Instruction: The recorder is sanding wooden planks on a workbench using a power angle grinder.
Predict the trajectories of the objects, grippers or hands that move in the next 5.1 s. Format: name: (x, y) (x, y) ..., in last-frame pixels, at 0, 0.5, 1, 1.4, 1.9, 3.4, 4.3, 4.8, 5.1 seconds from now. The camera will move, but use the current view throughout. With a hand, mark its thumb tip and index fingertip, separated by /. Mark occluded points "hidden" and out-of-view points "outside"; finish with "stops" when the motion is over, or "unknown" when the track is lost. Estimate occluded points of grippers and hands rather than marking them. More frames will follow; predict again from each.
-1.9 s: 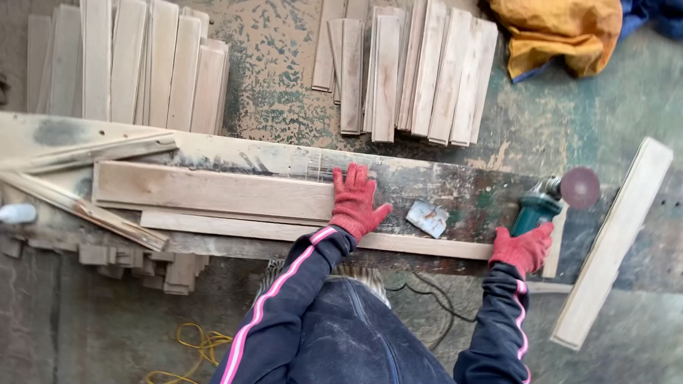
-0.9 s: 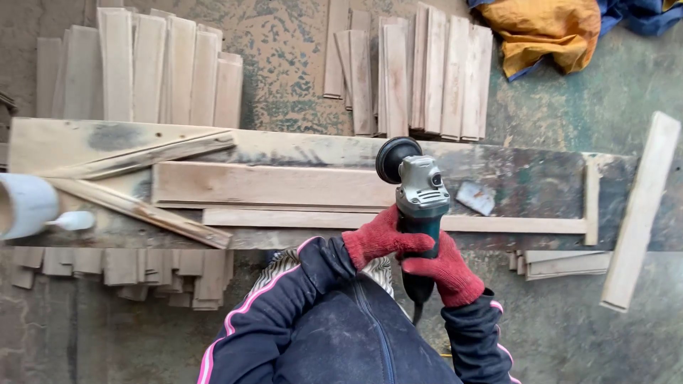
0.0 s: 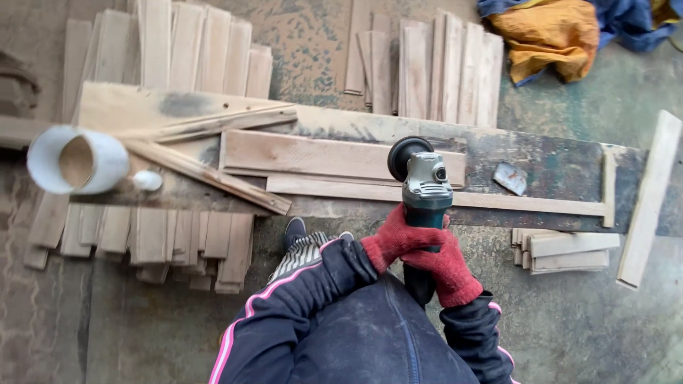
teal angle grinder: (425, 207) (378, 181) (361, 178) (351, 174) (322, 172) (316, 171) (352, 164) (257, 161) (256, 165)
left hand: (452, 237)/(441, 209) (407, 206)/(390, 194) (384, 197)/(372, 189) (370, 191)/(360, 185) (344, 187)/(337, 183) (337, 182)/(330, 178) (371, 177)/(362, 173) (285, 173)/(283, 173) (283, 176)/(281, 175)
right hand: (397, 256)/(410, 236) (368, 238)/(382, 229) (352, 225)/(367, 214) (340, 227)/(356, 213) (318, 225)/(335, 210) (309, 225)/(325, 211) (341, 212)/(357, 204) (238, 214)/(261, 198) (234, 220)/(258, 202)

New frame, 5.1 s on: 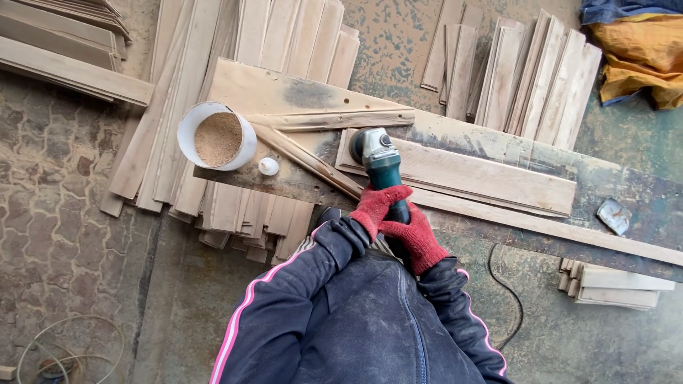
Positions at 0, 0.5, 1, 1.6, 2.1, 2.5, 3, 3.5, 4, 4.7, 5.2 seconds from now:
teal angle grinder: (383, 173) (413, 176) (454, 183) (429, 175) (377, 175) (390, 176) (405, 175) (470, 191) (394, 187) (446, 191) (448, 184)
left hand: (403, 187)/(391, 182) (431, 194)/(417, 188) (470, 202)/(454, 193) (448, 195)/(435, 187) (399, 192)/(390, 187) (409, 191)/(401, 186) (426, 194)/(414, 189) (484, 214)/(471, 205) (413, 201)/(404, 198) (465, 213)/(451, 204) (466, 206)/(453, 198)
right hand: (370, 230)/(386, 212) (401, 230)/(416, 219) (434, 233)/(448, 227) (411, 229)/(426, 221) (374, 232)/(389, 220) (383, 232)/(398, 220) (395, 232)/(409, 221) (441, 238)/(455, 234) (381, 245)/(396, 228) (426, 242)/(440, 236) (428, 234)/(441, 230)

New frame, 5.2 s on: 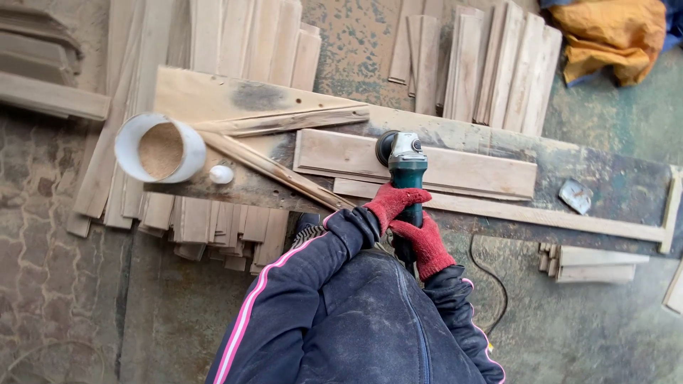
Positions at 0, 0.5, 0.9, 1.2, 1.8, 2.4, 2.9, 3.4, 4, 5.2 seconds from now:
teal angle grinder: (406, 174) (336, 172) (396, 177) (383, 176) (335, 175) (335, 178) (334, 178) (380, 177) (355, 176) (389, 181)
left hand: (425, 194)/(413, 188) (360, 184)/(353, 181) (413, 193)/(404, 187) (402, 194)/(393, 189) (358, 186)/(352, 184) (358, 189)/(351, 187) (357, 189)/(351, 185) (401, 189)/(394, 183) (378, 180)/(373, 179) (413, 187)/(405, 184)
right hand: (387, 225)/(402, 220) (336, 230)/(352, 216) (375, 229)/(392, 222) (369, 230)/(385, 222) (338, 233)/(353, 219) (338, 237)/(353, 222) (335, 236)/(351, 222) (370, 233)/(386, 225) (352, 232)/(370, 223) (378, 234)/(393, 228)

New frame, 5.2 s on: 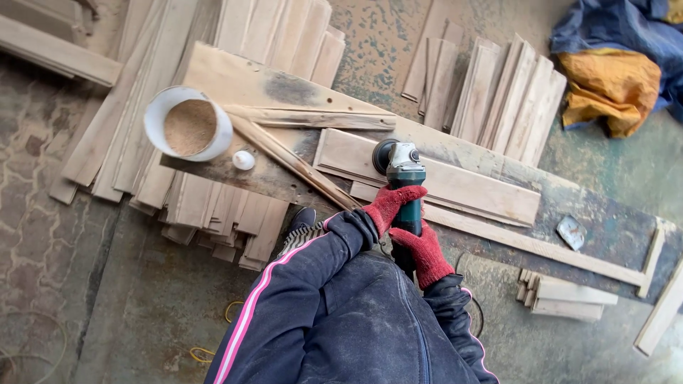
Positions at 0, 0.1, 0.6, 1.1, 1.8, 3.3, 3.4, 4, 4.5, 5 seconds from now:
teal angle grinder: (404, 182) (390, 179) (354, 168) (372, 169) (450, 193) (361, 174) (367, 174) (408, 193) (394, 182) (408, 196)
wide grooved wooden plank: (427, 177) (427, 177) (427, 177) (427, 177) (427, 177) (427, 177) (427, 177) (439, 160) (435, 172) (385, 160)
left hand: (429, 191)/(418, 188) (412, 185)/(403, 184) (377, 167)/(371, 169) (394, 172)/(386, 174) (465, 203)/(453, 200) (379, 181)/(374, 176) (384, 181)/(379, 176) (427, 215)/(426, 184) (412, 200)/(408, 175) (436, 213)/(429, 193)
right hand: (386, 234)/(400, 230) (375, 232)/(390, 227) (341, 223)/(360, 214) (359, 223)/(375, 216) (419, 230)/(429, 231) (358, 223)/(370, 217) (382, 206)/(382, 208) (506, 163)/(529, 152) (480, 195)/(496, 196) (471, 187)/(498, 187)

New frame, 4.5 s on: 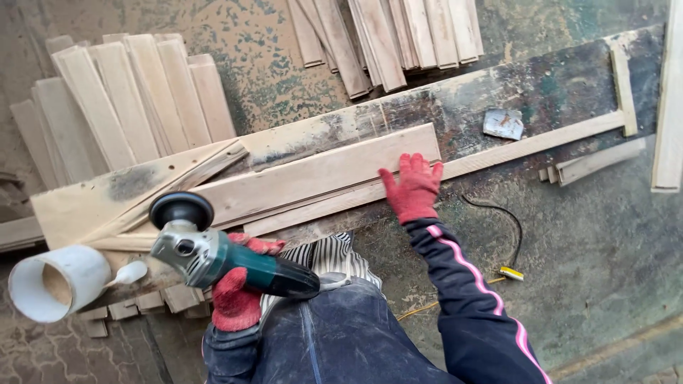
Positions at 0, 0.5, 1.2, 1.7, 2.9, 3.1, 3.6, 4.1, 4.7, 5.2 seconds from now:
teal angle grinder: (219, 259) (241, 264) (258, 291) (289, 259) (294, 212) (293, 213) (289, 209) (270, 213) (227, 221) (220, 221)
wide grooved wooden plank: (315, 177) (271, 185) (367, 161) (317, 170) (284, 189) stops
left hand: (245, 267)/(245, 232) (267, 274)/(265, 246) (277, 308)/(283, 280) (308, 275)/(311, 251) (317, 224)/(315, 206) (316, 225)/(314, 206) (312, 217)/(310, 201) (292, 216)/(292, 203) (248, 220)/(252, 209) (244, 215)/(247, 208)
right hand: (378, 170)/(405, 154) (366, 166)/(398, 146) (457, 160)/(488, 146) (410, 163)/(430, 151) (274, 265)/(296, 243) (274, 265)/(298, 244) (272, 266)/(291, 245) (253, 271)/(273, 246) (216, 285)/(236, 254) (208, 286)/(229, 251)

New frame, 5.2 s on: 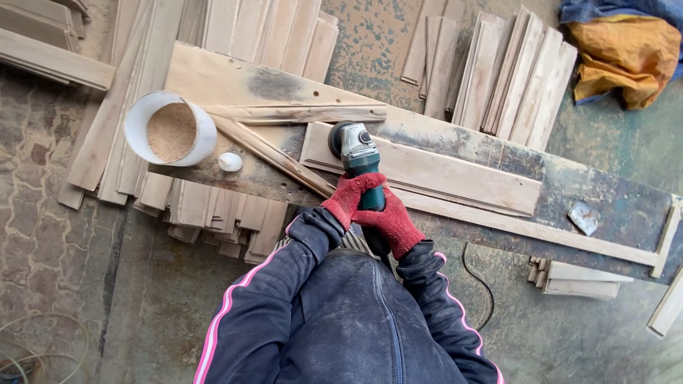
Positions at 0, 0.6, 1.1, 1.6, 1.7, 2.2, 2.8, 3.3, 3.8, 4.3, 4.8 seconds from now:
teal angle grinder: (363, 169) (445, 185) (459, 187) (411, 188) (401, 188) (360, 185) (357, 179) (397, 184) (343, 173) (407, 181) (373, 183)
left hand: (384, 174)/(371, 170) (457, 195)/(446, 186) (473, 198)/(460, 189) (428, 198)/(418, 191) (418, 198)/(409, 192) (384, 195)/(372, 189) (377, 185)/(366, 177) (413, 193)/(404, 185) (359, 176)/(352, 175) (424, 192)/(415, 185) (394, 192)/(383, 187)
right hand: (344, 217)/(362, 198) (420, 220)/(434, 211) (432, 224)/(446, 213) (383, 232)/(401, 218) (375, 234)/(393, 220) (337, 233)/(357, 216) (337, 230)/(356, 211) (366, 226)/(385, 215) (329, 222)/(345, 200) (381, 224)/(397, 214) (353, 234)/(370, 215)

